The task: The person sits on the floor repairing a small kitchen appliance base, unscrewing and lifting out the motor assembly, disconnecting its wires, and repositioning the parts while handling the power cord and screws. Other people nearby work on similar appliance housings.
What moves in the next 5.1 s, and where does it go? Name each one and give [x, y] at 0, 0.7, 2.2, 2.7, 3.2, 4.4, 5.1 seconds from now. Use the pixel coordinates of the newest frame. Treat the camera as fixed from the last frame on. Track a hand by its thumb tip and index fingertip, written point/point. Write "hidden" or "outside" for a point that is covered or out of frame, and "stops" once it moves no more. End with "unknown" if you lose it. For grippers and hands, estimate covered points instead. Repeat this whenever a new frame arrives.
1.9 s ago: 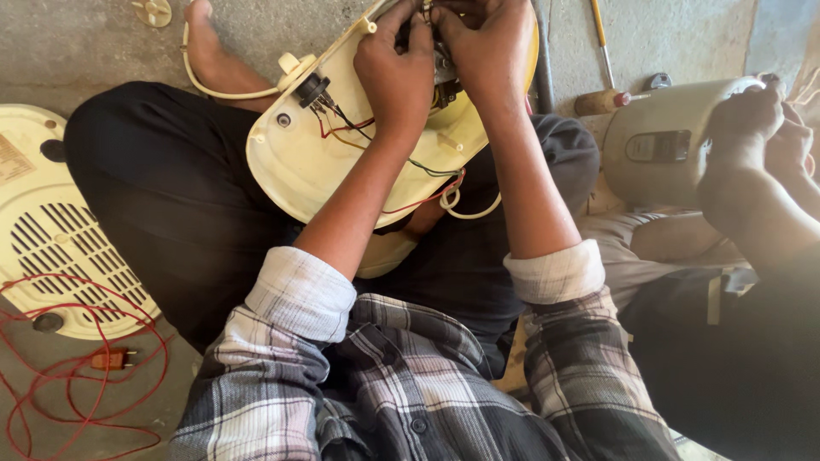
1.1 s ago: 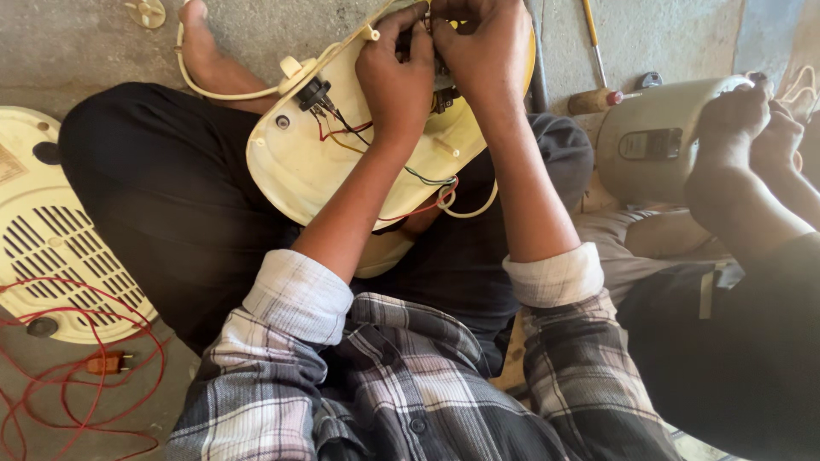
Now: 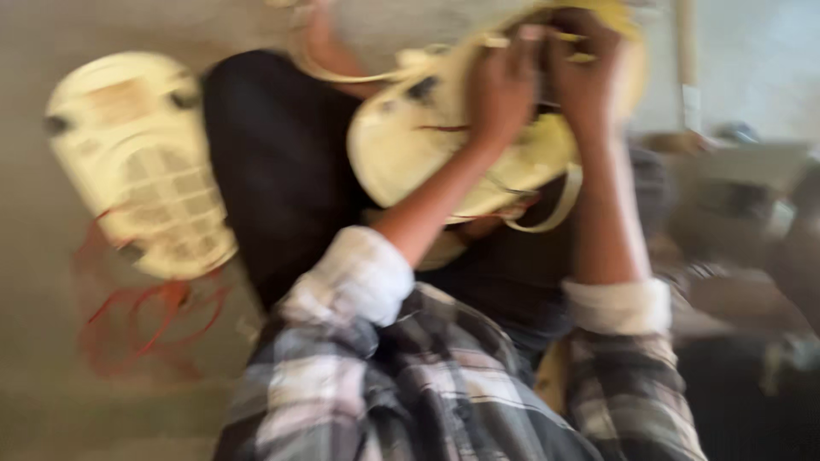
cream appliance housing with motor: [493, 118] [527, 82] [507, 81] [511, 66] [515, 51] [521, 67] [468, 99]
red wire with orange plug: [151, 307] [151, 307] [151, 307] [172, 286] [194, 303] stops
left hand: [532, 34]/[534, 43] [37, 216]/outside [84, 260]/[55, 268] [163, 292]/[111, 303] [187, 291]/[183, 290] outside unknown
right hand: [554, 34]/[557, 15] [560, 1]/[562, 3] [541, 2]/outside unknown

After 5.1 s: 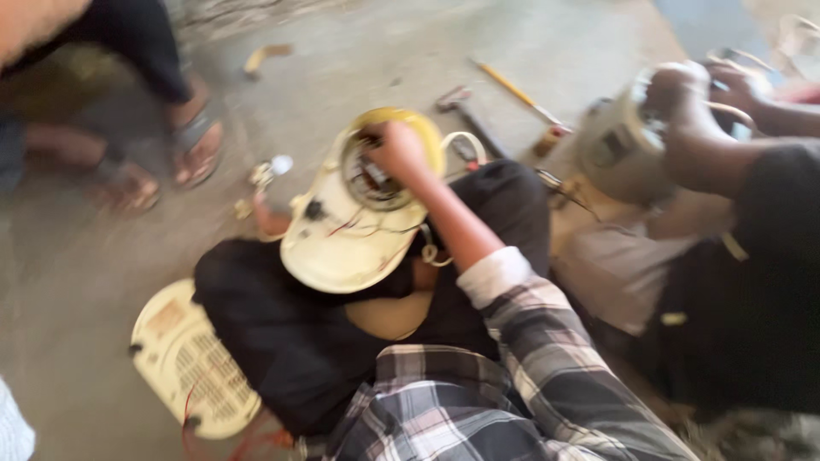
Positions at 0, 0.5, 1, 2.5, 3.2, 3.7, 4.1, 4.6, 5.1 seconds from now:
cream appliance housing with motor: [361, 202] [348, 212] [356, 225] [371, 201] stops
right hand: [360, 148]/[363, 129] [361, 157]/[350, 141] [343, 146]/[347, 140] [374, 146]/[371, 136] [375, 145]/[372, 137] [370, 139]/[371, 135] [369, 140]/[366, 130] [368, 141]/[367, 129] [365, 146]/[363, 130]

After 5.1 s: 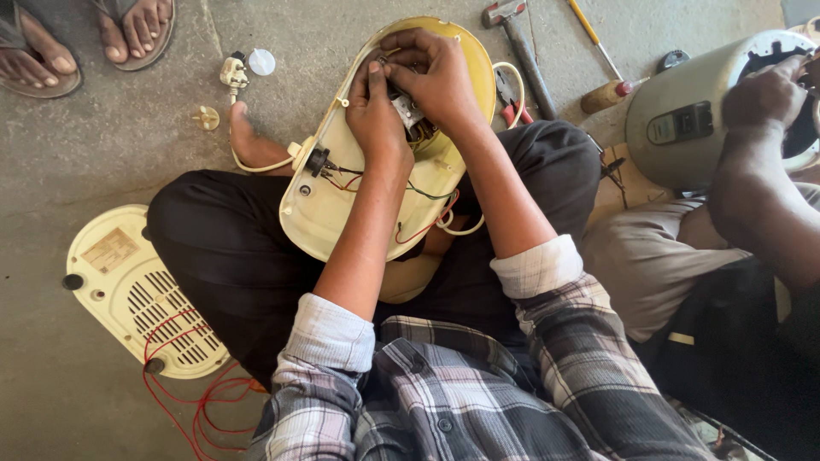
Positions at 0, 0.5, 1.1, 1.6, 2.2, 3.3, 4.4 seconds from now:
right hand: [385, 70]/[385, 45] [388, 66]/[384, 48] [385, 66]/[385, 43] [388, 66]/[386, 42] [390, 62]/[388, 38] [392, 61]/[389, 41] [402, 57]/[399, 47]

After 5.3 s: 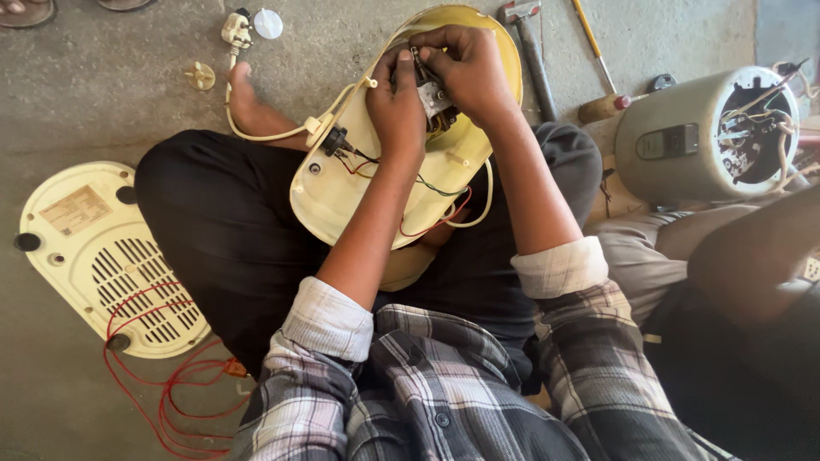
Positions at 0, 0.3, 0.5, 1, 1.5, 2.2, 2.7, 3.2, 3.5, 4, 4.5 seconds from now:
left hand: [404, 56]/[412, 48] [405, 56]/[409, 46] [402, 55]/[406, 46] [408, 63]/[409, 57] [413, 66]/[414, 58] [418, 66]/[420, 55] [421, 62]/[421, 52] [417, 69]/[414, 56] [409, 68]/[412, 52] [425, 95]/[408, 65] [342, 104]/[341, 105]
right hand: [421, 52]/[417, 45] [419, 53]/[415, 45] [417, 53]/[414, 46] [426, 56]/[418, 46] [432, 63]/[428, 53] [427, 54]/[439, 51] [429, 45]/[441, 43] [437, 69]/[436, 59] [434, 71]/[430, 59] [427, 64]/[422, 56] [463, 32]/[449, 12]

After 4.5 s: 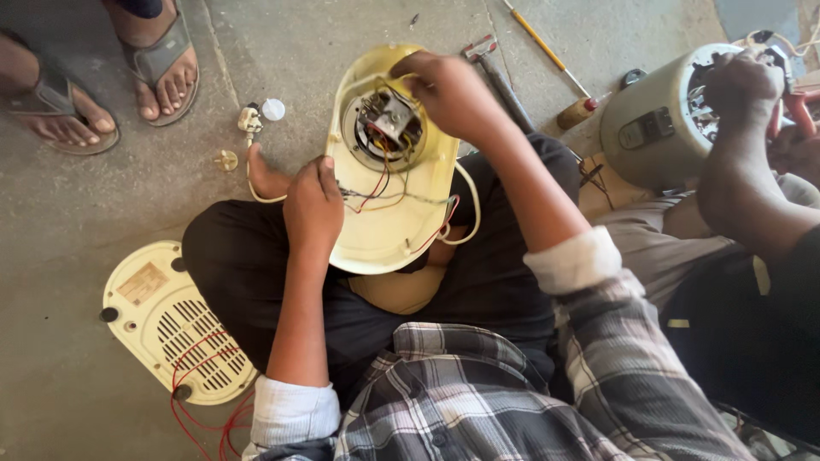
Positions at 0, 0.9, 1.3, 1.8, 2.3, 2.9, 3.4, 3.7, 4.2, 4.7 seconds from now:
cream appliance housing with motor: [391, 159] [387, 114] [360, 68] [375, 110] [378, 104] [376, 102] [368, 100] stops
left hand: [328, 159]/[330, 160] [342, 144]/[348, 160] [315, 88]/[323, 101] [333, 127]/[330, 151] [325, 54]/[331, 44] [318, 29]/[311, 24] [346, 42]/[341, 29] [354, 35]/[344, 29] [361, 44]/[359, 36] [361, 47]/[358, 45]
right hand: [410, 85]/[397, 73] [461, 145]/[457, 121] [437, 90]/[433, 64] [467, 124]/[464, 108] [482, 128]/[466, 101] [447, 74]/[433, 61] [366, 40]/[357, 28] [373, 53]/[380, 42] [380, 59]/[386, 38] [398, 35]/[400, 48]

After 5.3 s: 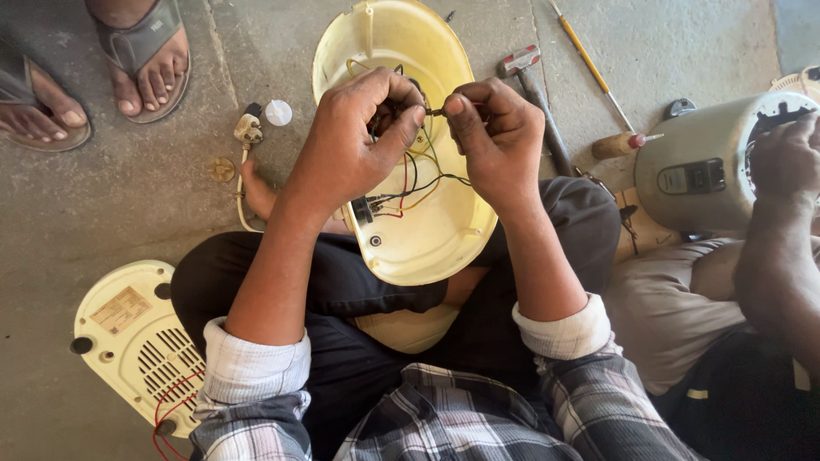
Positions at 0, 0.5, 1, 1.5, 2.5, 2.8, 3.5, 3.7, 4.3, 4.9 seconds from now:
left hand: [418, 113]/[413, 107] [421, 115]/[416, 108] [422, 106]/[409, 87] [552, 329]/[581, 188] [579, 288]/[545, 145] [699, 341]/[662, 210] [544, 277]/[545, 240] [268, 163]/[272, 151] [356, 208]/[346, 202] [258, 118]/[245, 116]
right hand: [449, 100]/[451, 109] [445, 102]/[450, 110] [456, 101]/[462, 74] [795, 255]/[762, 120] [436, 270]/[442, 229] [455, 211]/[482, 180] [567, 129]/[565, 125] [524, 131]/[516, 120] [528, 129]/[538, 124] [557, 136]/[560, 134]

